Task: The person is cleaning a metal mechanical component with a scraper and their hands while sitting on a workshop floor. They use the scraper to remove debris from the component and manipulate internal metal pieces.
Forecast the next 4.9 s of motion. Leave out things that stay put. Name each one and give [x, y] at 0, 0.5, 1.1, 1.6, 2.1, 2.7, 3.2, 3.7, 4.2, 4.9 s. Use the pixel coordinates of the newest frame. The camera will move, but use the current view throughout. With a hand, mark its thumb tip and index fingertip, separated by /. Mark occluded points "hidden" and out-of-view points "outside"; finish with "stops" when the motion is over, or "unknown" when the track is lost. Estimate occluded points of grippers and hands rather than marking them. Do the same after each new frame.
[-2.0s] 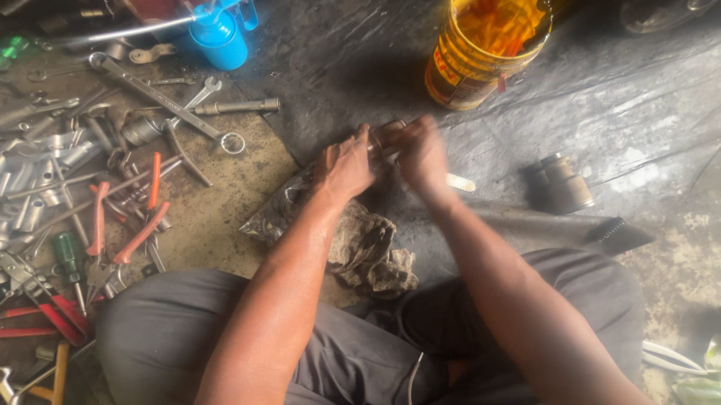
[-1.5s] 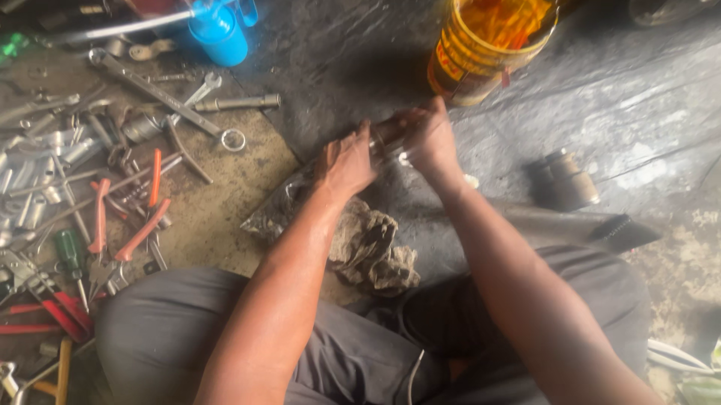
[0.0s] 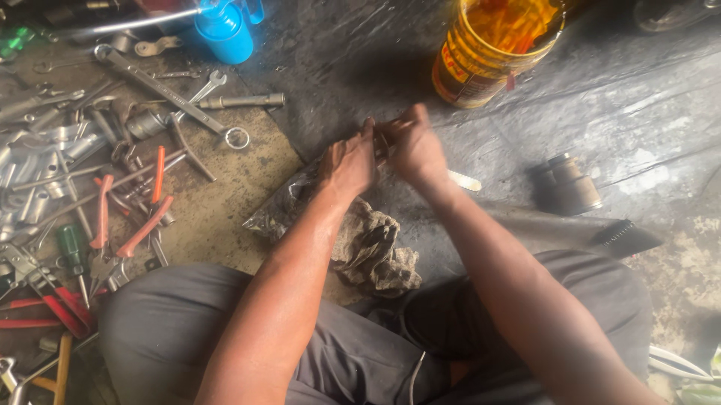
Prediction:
small brown sandpaper piece: [392, 130] [404, 124] [388, 135] hidden hidden hidden [404, 133] [407, 131] hidden hidden
left hand: [371, 147]/[370, 121] [362, 155]/[363, 114] [366, 153]/[364, 109] [375, 155]/[364, 114] [374, 160]/[364, 114] [373, 162]/[371, 119] [357, 158]/[367, 115] [365, 157]/[369, 118] [375, 161]/[369, 116] [380, 155]/[367, 113]
right hand: [415, 120]/[402, 114] [412, 134]/[396, 114] [418, 121]/[402, 121] [395, 155]/[387, 124] [402, 186]/[391, 126] [396, 168]/[393, 103] [393, 179]/[406, 109] [411, 149]/[422, 143] [399, 161]/[408, 134] [396, 166]/[402, 168]

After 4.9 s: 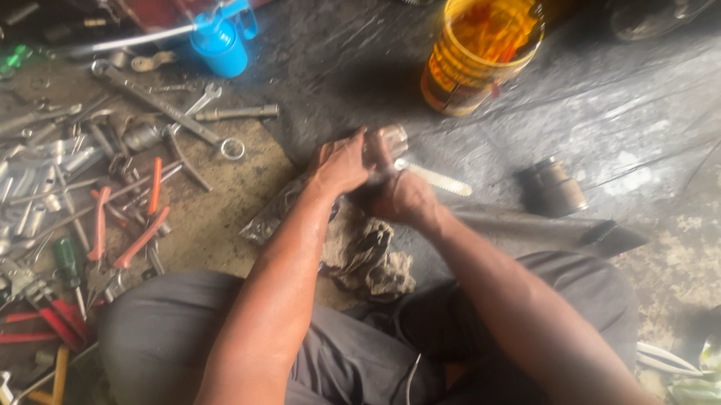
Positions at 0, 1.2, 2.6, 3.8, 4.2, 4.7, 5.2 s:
left hand: [372, 161]/[359, 121] [361, 168]/[360, 126] [371, 169]/[361, 116] [358, 156]/[364, 125] [372, 163]/[364, 127] [358, 150]/[364, 127] [386, 170]/[363, 129]
right hand: [388, 171]/[394, 173] [391, 161]/[406, 156] [397, 155]/[384, 148] [396, 154]/[388, 154] [411, 135]/[405, 133] [400, 143]/[398, 135] [431, 193]/[437, 177]

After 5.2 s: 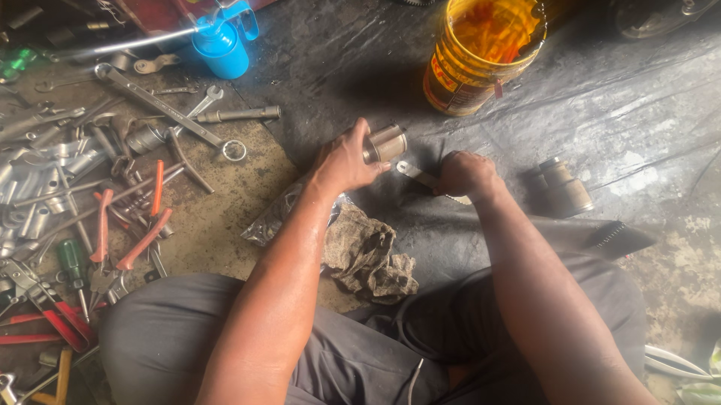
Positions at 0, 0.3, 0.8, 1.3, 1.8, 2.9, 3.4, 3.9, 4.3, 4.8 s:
flat metal scraper blade: [431, 181] [439, 167] [426, 106] [403, 141] [408, 137] [437, 110] [417, 111] [405, 128] [423, 108] [404, 112]
left hand: [389, 170]/[366, 128] [383, 166]/[366, 127] [388, 165]/[376, 127] [377, 153]/[377, 129] [379, 146]/[377, 144] [377, 162]/[372, 136] [386, 169]/[372, 133] [377, 159]/[373, 132] stops
right hand: [435, 193]/[441, 177] [437, 170]/[441, 169] [411, 130]/[407, 128] [415, 140]/[404, 140] [410, 141]/[398, 137] [411, 127]/[404, 128] [410, 124]/[409, 123] [400, 137]/[392, 137] [410, 123]/[413, 129] [406, 132]/[407, 134]

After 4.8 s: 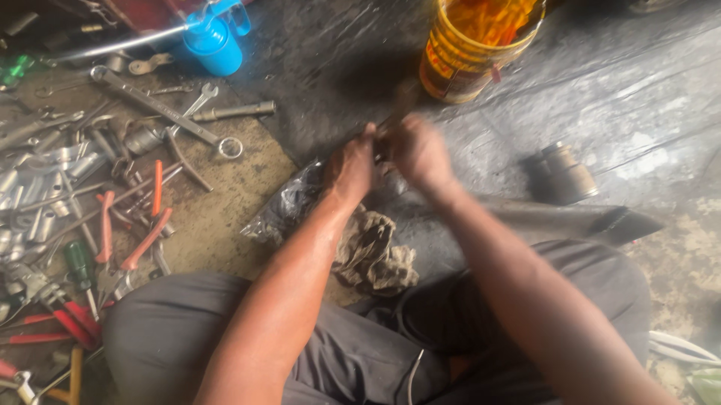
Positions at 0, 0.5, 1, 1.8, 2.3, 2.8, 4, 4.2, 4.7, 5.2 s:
flat metal scraper blade: [400, 107] [402, 107] [401, 103] [424, 91] [428, 87] [432, 92] [436, 100] [429, 100] [419, 102] [419, 101]

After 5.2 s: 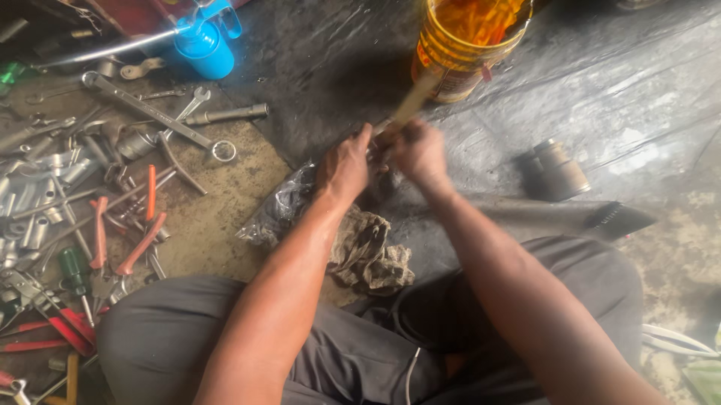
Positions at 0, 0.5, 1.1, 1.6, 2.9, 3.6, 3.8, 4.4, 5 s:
cylindrical metal component: [382, 138] [378, 153] [382, 143] [376, 149] [386, 144] [385, 148] [398, 147] [387, 148] [389, 145]
flat metal scraper blade: [413, 100] [402, 116] [421, 100] [403, 106] [449, 140] stops
dirty beige rag: [370, 252] [370, 252] [370, 252] [370, 252] [385, 256] [395, 226] [398, 225] [403, 235] [398, 248]
left hand: [369, 144]/[370, 125] [372, 147]/[369, 135] [381, 172]/[367, 129] [385, 169]/[373, 126] [391, 171]/[370, 129] [367, 145]/[375, 138] [378, 167]/[377, 142] [367, 146]/[377, 137] [391, 172]/[376, 140]
right hand: [395, 131]/[390, 129] [399, 140]/[395, 134] [403, 132]/[400, 127] [388, 149]/[385, 141] [373, 230]/[370, 215] [390, 163]/[387, 154] [402, 176]/[396, 175] [392, 157]/[400, 141] [383, 219]/[378, 217]

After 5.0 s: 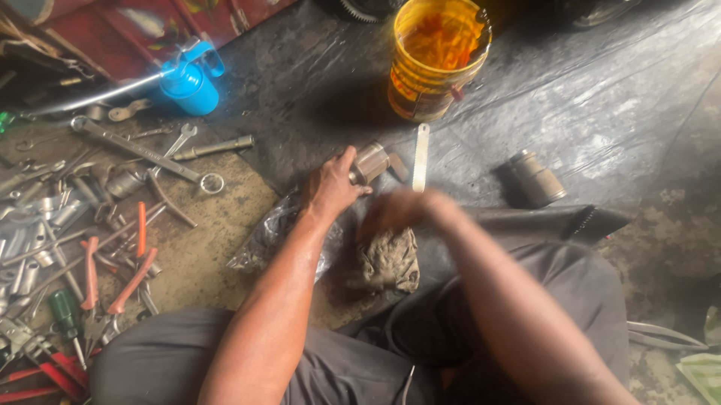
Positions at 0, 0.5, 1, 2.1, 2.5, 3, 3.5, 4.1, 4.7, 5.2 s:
flat metal scraper blade: [420, 158] [436, 143] [417, 143] [405, 130] [414, 128] [409, 131] [413, 134] [383, 138] [391, 129] [425, 117]
left hand: [371, 189]/[355, 160] [367, 189]/[353, 158] [370, 186]/[352, 152] [354, 178]/[353, 147] [364, 177]/[354, 151] [357, 173]/[354, 149] [362, 177]/[350, 157] [345, 155]/[354, 165] [344, 163]/[352, 138] [374, 185]/[356, 151]
right hand: [365, 235]/[361, 233] [414, 175]/[418, 154] [389, 145]/[388, 142] [386, 137]/[383, 137] [394, 133]/[394, 139] [389, 146]/[384, 141] [390, 150]/[384, 144] [380, 150]/[377, 148] [381, 147]/[376, 143] [415, 124]/[410, 108]

